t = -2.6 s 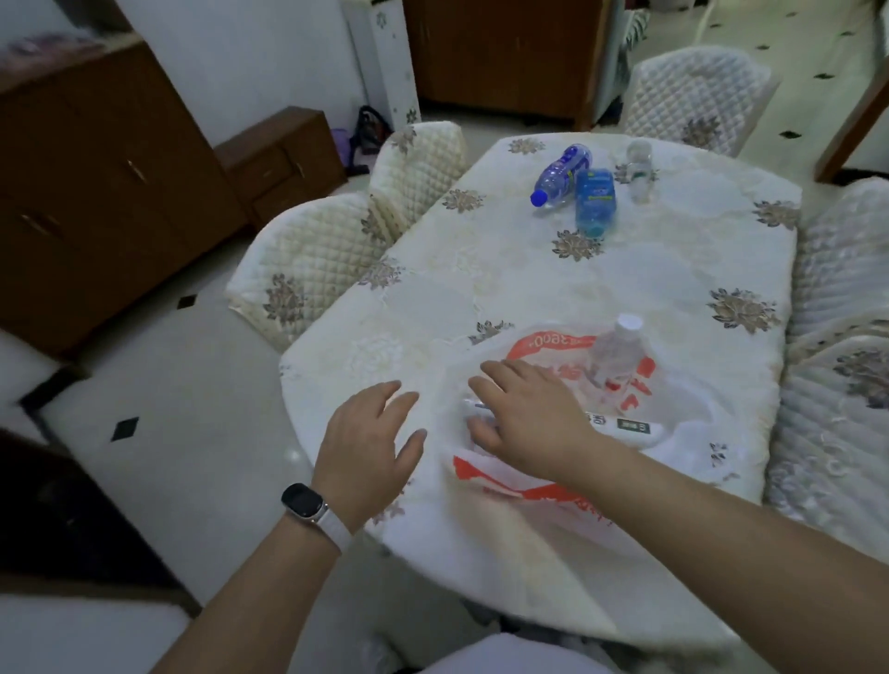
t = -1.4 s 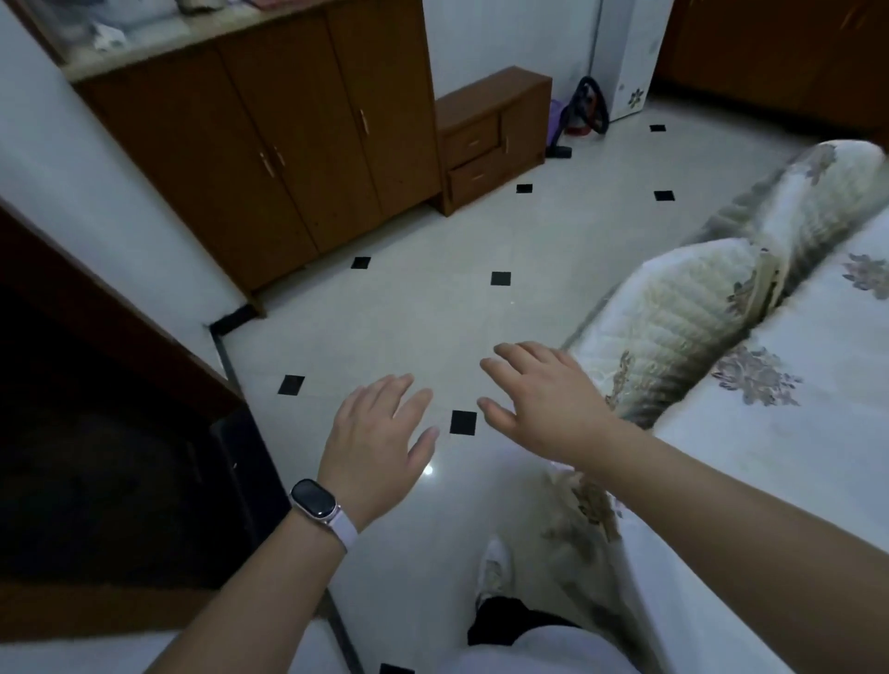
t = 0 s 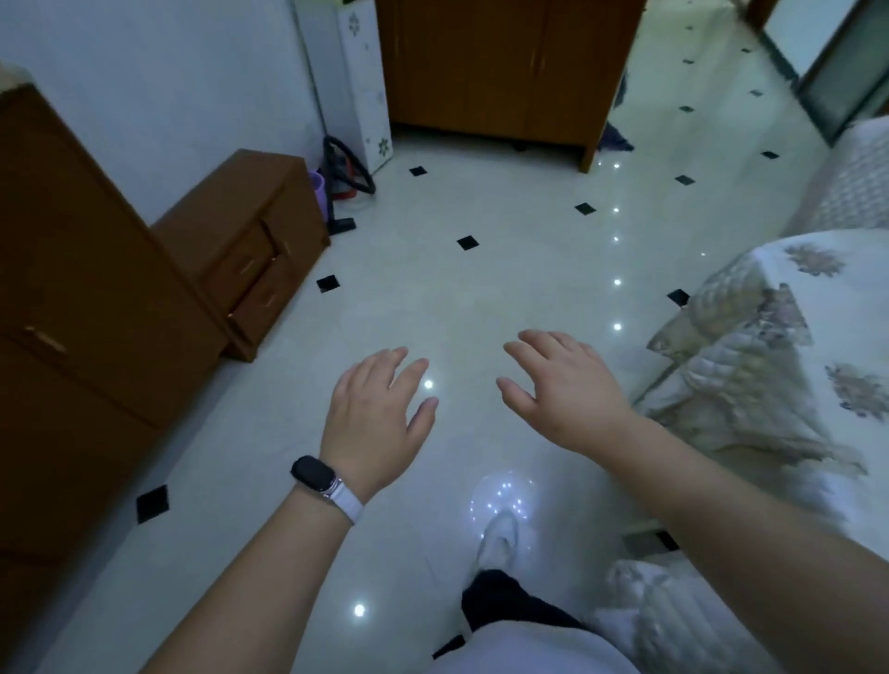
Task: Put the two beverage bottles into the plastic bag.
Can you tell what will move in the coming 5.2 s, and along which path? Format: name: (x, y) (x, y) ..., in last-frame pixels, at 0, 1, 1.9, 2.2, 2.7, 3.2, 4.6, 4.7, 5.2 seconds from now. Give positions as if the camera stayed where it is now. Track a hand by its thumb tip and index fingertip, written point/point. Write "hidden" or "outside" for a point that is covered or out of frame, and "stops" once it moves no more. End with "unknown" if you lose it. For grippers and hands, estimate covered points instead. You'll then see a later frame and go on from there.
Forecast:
left hand: (425, 399)/(414, 366) (593, 157)/(591, 145) (706, 105)/(712, 103) (798, 93)/(807, 91) outside outside outside outside outside
right hand: (507, 381)/(517, 359) (651, 165)/(662, 169) (737, 121)/(750, 131) (820, 115)/(832, 128) outside outside outside outside outside

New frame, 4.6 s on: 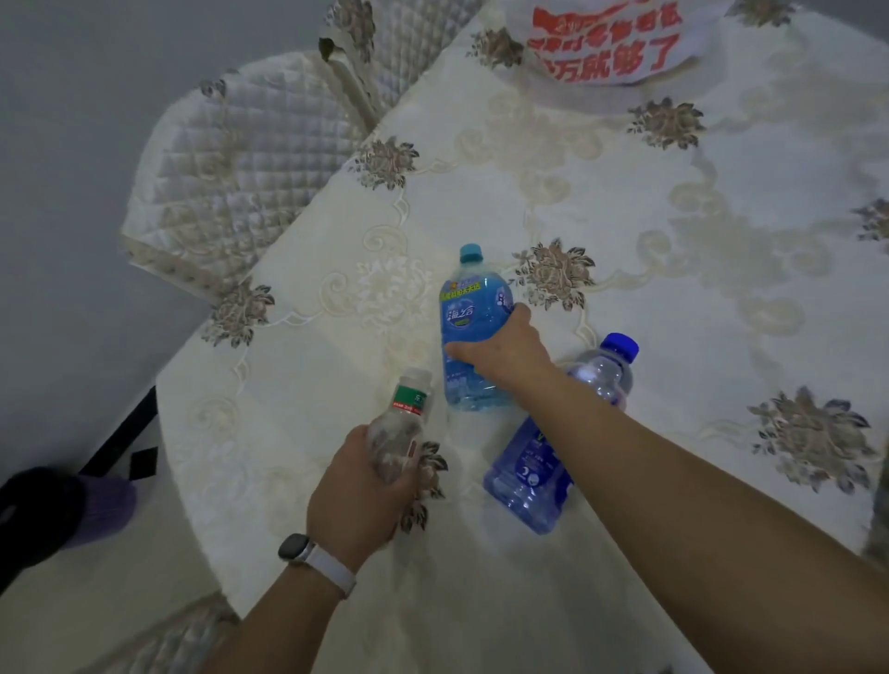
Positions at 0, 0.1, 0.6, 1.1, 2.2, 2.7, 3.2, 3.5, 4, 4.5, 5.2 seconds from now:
clear tea bottle with white cap and green neck band: (393, 442) (385, 448) (309, 479) outside hidden hidden outside outside outside outside outside
light blue beverage bottle with cyan cap: (476, 333) (469, 336) (439, 378) outside hidden hidden hidden outside outside outside outside
left hand: (422, 458)/(390, 441) (411, 460)/(381, 446) (338, 502)/(292, 467) outside unknown
right hand: (450, 346)/(505, 311) (441, 350)/(491, 321) (423, 414)/(472, 359) outside unknown

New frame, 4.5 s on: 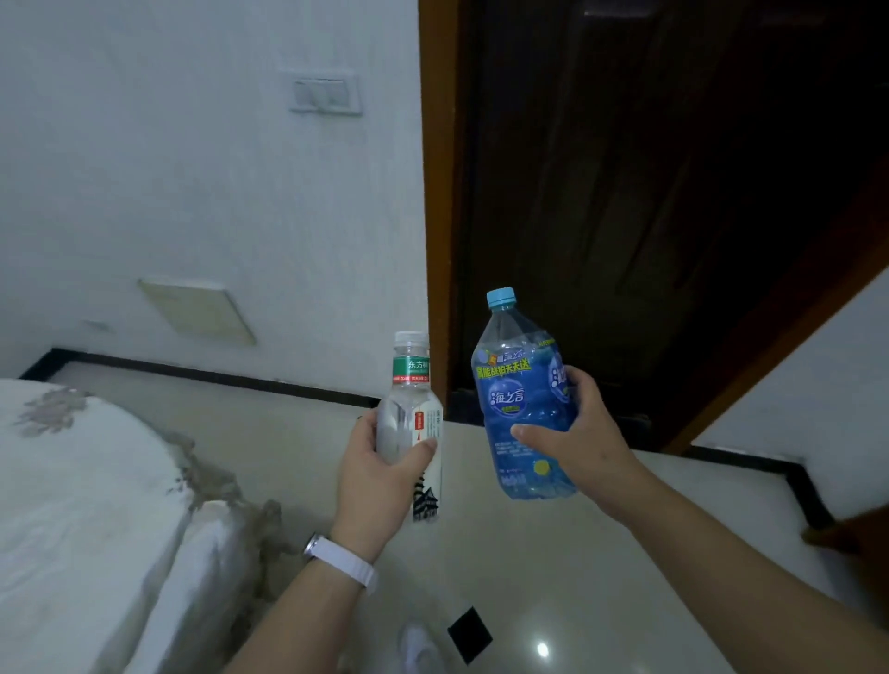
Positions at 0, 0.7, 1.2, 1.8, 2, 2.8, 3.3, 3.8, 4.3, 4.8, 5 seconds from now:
clear tea bottle with white cap and green neck band: (410, 428) (269, 296) (198, 242) outside outside outside outside outside outside outside outside
light blue beverage bottle with cyan cap: (522, 399) (332, 250) (246, 200) (38, 201) outside outside outside outside outside outside outside
left hand: (433, 441)/(404, 415) (285, 297)/(261, 286) (215, 238)/(191, 234) (13, 239)/outside outside outside outside outside outside outside outside
right hand: (511, 426)/(550, 365) (327, 265)/(346, 231) (249, 211)/(256, 188) (47, 213)/(43, 188) outside outside outside outside outside outside outside

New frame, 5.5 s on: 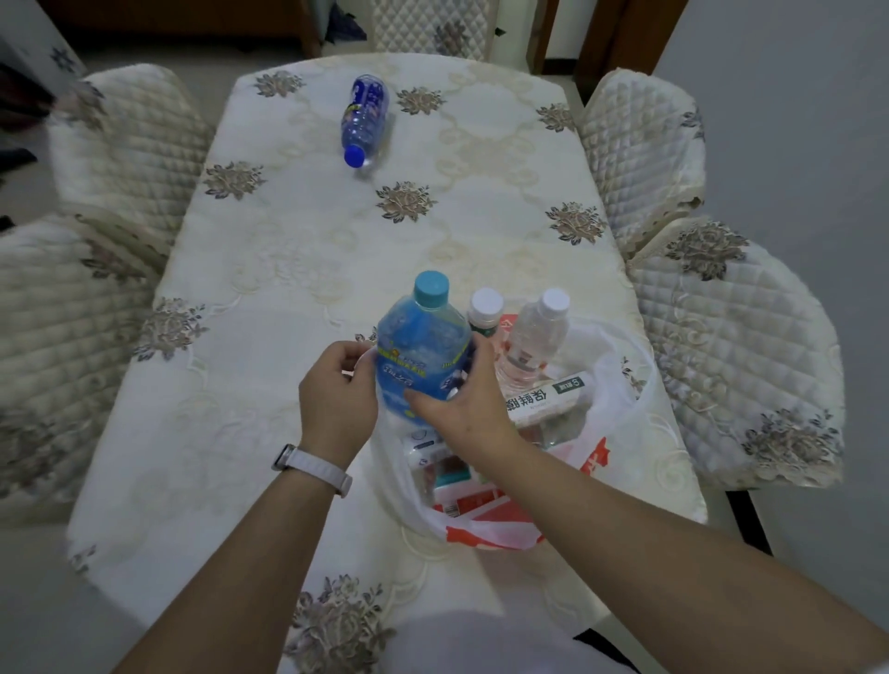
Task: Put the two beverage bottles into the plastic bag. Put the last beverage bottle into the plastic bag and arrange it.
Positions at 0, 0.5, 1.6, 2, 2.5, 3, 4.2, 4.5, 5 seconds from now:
light blue beverage bottle with cyan cap: (422, 354) (411, 365) (395, 405) stops
white plastic bag with red print: (514, 434) (507, 427) (488, 398) stops
left hand: (370, 349)/(373, 355) (352, 342)/(358, 347) (360, 435)/(345, 407) (389, 603)/(362, 539) outside/(75, 667) outside outside outside outside
right hand: (404, 393)/(447, 332) (385, 405)/(432, 352) (445, 450)/(456, 390) (471, 570)/(464, 503) (197, 671)/(214, 566) outside outside outside outside

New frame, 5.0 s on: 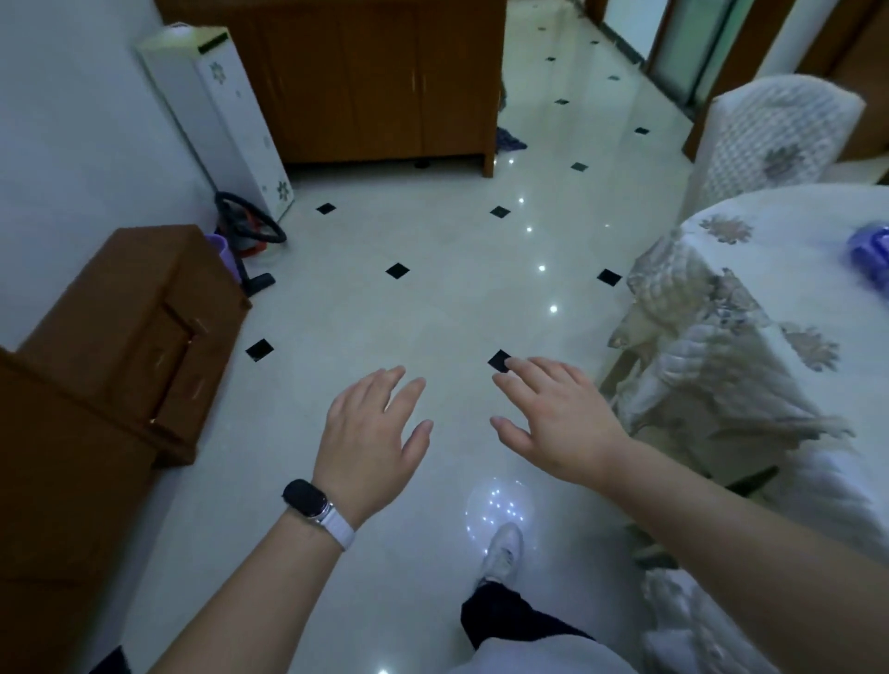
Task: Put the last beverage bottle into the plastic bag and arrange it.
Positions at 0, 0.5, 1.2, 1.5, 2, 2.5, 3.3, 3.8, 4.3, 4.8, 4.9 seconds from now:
Mizone bottle with dark blue cap and label: (872, 256) (872, 256) (872, 256) (872, 256) (872, 256) (872, 256) outside outside outside outside outside
left hand: (422, 421)/(412, 387) (545, 239)/(542, 218) (618, 155)/(628, 145) (654, 146)/(670, 137) (732, 143)/(746, 141) (856, 175)/(877, 182) (888, 259)/outside outside outside (884, 119)/outside (860, 115)/outside
right hand: (500, 418)/(509, 382) (606, 252)/(616, 240) (665, 176)/(686, 182) (696, 173)/(720, 181) (762, 174)/(779, 186) (843, 201)/(858, 221) (859, 236)/(858, 262) (855, 246)/(852, 275) (888, 198)/(885, 227) (850, 161)/(845, 178) (833, 156)/(830, 173)

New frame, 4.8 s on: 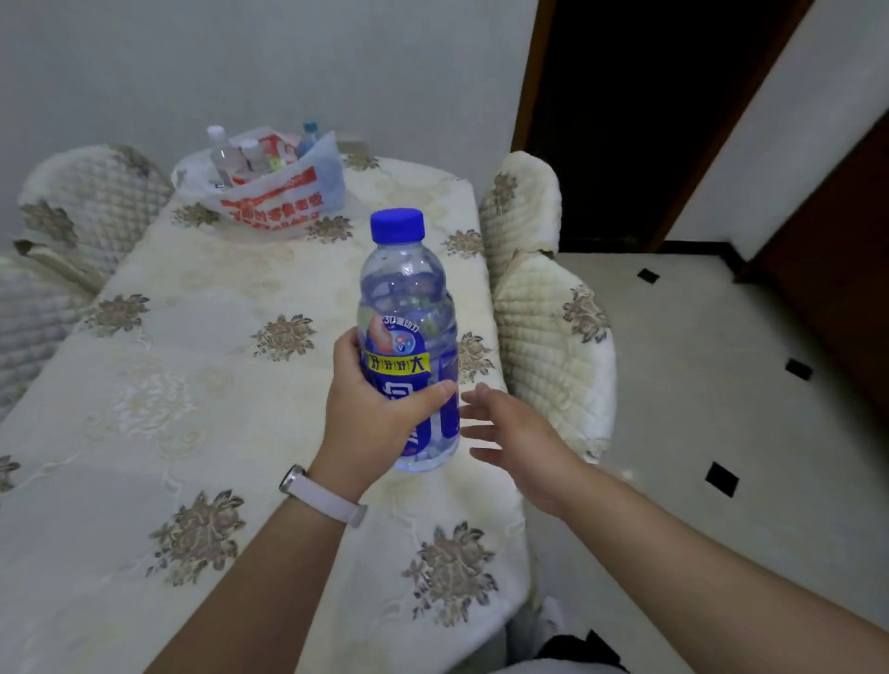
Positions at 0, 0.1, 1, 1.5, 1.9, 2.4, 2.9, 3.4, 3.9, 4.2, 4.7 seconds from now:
Mizone bottle with dark blue cap and label: (408, 347) (451, 347) outside outside (832, 139) (768, 101) (739, 50) (632, 31) (535, 22) (487, 19) (425, 3)
left hand: (444, 391)/(393, 341) (486, 396)/(436, 342) outside outside (854, 164)/(830, 125) (788, 116)/(757, 91) (758, 65)/(728, 43) (649, 42)/(622, 27) (552, 34)/(528, 22) (505, 27)/(479, 21) (441, 10)/(417, 2)
right hand: (475, 387)/(458, 398) (508, 384)/(487, 397) outside/(877, 355) outside/(855, 283) (829, 187)/(803, 196) (764, 138)/(741, 150) (733, 86)/(712, 102) (635, 61)/(621, 75) (543, 48)/(535, 61) (493, 45)/(490, 54) (430, 28)/(432, 37)

